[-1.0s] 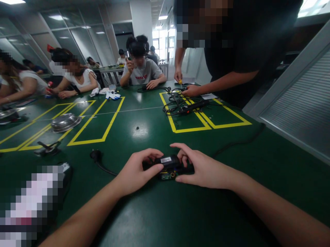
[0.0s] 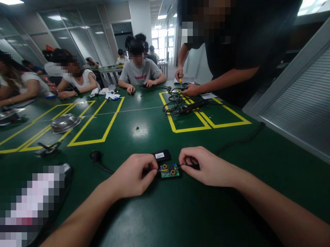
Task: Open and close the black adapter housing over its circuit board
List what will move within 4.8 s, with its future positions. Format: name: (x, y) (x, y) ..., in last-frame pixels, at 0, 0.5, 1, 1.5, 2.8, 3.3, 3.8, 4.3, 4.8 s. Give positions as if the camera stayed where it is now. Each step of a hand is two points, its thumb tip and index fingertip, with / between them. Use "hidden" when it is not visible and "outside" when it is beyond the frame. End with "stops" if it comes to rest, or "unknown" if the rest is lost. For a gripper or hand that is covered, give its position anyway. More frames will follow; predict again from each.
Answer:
left hand: (155, 172)/(154, 176) (153, 173)/(154, 178) (156, 173)/(156, 177) (156, 160)/(160, 155) (156, 160)/(155, 156) (156, 175)/(156, 176) (154, 173)/(154, 177) stops
right hand: (182, 167)/(182, 170) (181, 168)/(183, 172) (182, 170)/(186, 173) (182, 168)/(178, 162) (181, 174)/(183, 169) (182, 171)/(180, 170) (182, 169)/(185, 171) (181, 170)/(184, 172) (182, 171)/(186, 174)

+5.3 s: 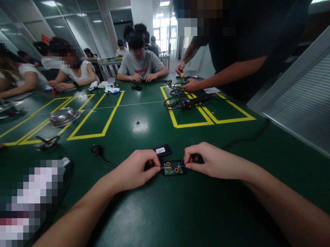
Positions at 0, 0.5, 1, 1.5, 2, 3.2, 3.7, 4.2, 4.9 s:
black adapter cover with white label: (161, 150) (161, 150) (167, 155) (170, 162) (166, 156) (162, 152) (161, 152) (170, 163) (173, 162)
left hand: (158, 169)/(158, 172) (158, 165)/(160, 168) (162, 163)/(168, 155) (164, 171)/(172, 164) (161, 162)/(166, 154) (158, 158)/(157, 155) (158, 159)/(157, 156) (165, 171)/(169, 166) (166, 171)/(176, 163)
right hand: (185, 166)/(187, 169) (186, 167)/(189, 168) (184, 170)/(174, 150) (176, 170)/(174, 162) (178, 147)/(177, 149) (179, 121)/(180, 120) (180, 118)/(181, 117) (181, 119)/(179, 119) (183, 118)/(177, 117)

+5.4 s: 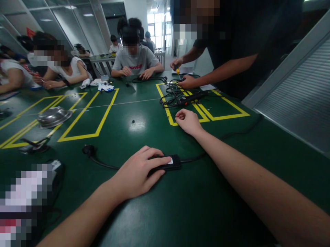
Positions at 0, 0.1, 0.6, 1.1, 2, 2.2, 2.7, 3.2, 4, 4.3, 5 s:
black adapter cover with white label: (170, 161) (170, 161) (161, 150) (159, 149) (159, 149) (159, 149) (156, 147) (168, 162) (167, 161) (158, 151) (159, 150)
left hand: (162, 170)/(173, 162) (162, 170)/(172, 162) (157, 159)/(159, 151) (157, 171)/(154, 166) (152, 167)/(150, 174) (152, 168)/(150, 173) (150, 154)/(157, 149) (160, 171)/(172, 163) (160, 168)/(168, 160) (152, 155)/(153, 155) (152, 166)/(153, 168)
right hand: (176, 119)/(175, 119) (175, 119)/(174, 119) (179, 167)/(176, 153) (179, 167)/(172, 155) (184, 163)/(184, 166) (184, 164)/(184, 167) (182, 162)/(180, 164) (177, 170)/(173, 161) (177, 171)/(171, 158) (179, 166)/(178, 164) (179, 162)/(178, 163)

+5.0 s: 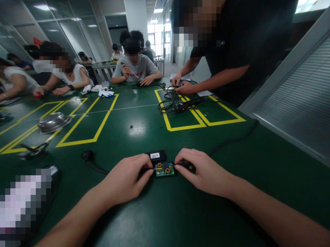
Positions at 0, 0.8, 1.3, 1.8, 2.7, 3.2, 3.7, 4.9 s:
black adapter cover with white label: (155, 156) (155, 156) (155, 156) (152, 153) (164, 168) (163, 164) (155, 155) (155, 154)
left hand: (149, 172)/(150, 174) (148, 159)/(158, 152) (148, 160)/(158, 153) (149, 159)/(154, 153) (160, 177)/(167, 169) (158, 171)/(162, 164) (151, 165)/(152, 164) (151, 168)/(154, 172)
right hand: (177, 167)/(175, 169) (205, 190)/(187, 180) unknown

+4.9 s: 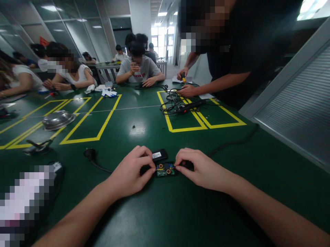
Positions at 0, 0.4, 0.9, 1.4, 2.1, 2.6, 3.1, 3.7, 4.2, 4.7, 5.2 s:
black adapter cover with white label: (157, 154) (154, 154) (165, 167) (166, 168) (156, 153) (159, 149) (159, 149) (154, 152) (166, 168) stops
left hand: (153, 168)/(155, 172) (150, 159)/(155, 156) (159, 172)/(166, 167) (160, 176)/(167, 170) (150, 159)/(151, 157) (152, 169)/(153, 168) (150, 172)/(150, 176) (150, 160)/(152, 158) (159, 176)/(168, 171) stops
right hand: (177, 168)/(177, 170) (178, 168)/(176, 171) (179, 180)/(170, 161) (175, 176)/(171, 167) (176, 168)/(175, 167) (177, 170)/(176, 169) (179, 167)/(178, 170) (180, 168)/(177, 169) (177, 178)/(171, 165) (176, 177)/(173, 169) (176, 179)/(172, 169)

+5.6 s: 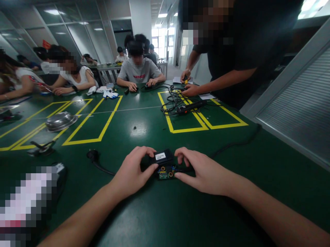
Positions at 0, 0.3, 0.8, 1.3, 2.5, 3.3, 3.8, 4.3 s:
black adapter cover with white label: (160, 156) (158, 157) (158, 157) (158, 157) (162, 159) (167, 170) (158, 156) (158, 157)
left hand: (153, 165)/(153, 160) (152, 163)/(154, 164) (154, 173)/(152, 177) (153, 173)/(152, 177) (156, 168)/(161, 161) (161, 178)/(168, 170) (152, 162)/(153, 159) (153, 175)/(152, 177)
right hand: (177, 175)/(174, 162) (179, 173)/(178, 172) (178, 172)/(177, 171) (180, 169)/(178, 171) (180, 178)/(170, 158) (176, 179)/(174, 170) (179, 172)/(178, 168) (177, 174)/(178, 173)

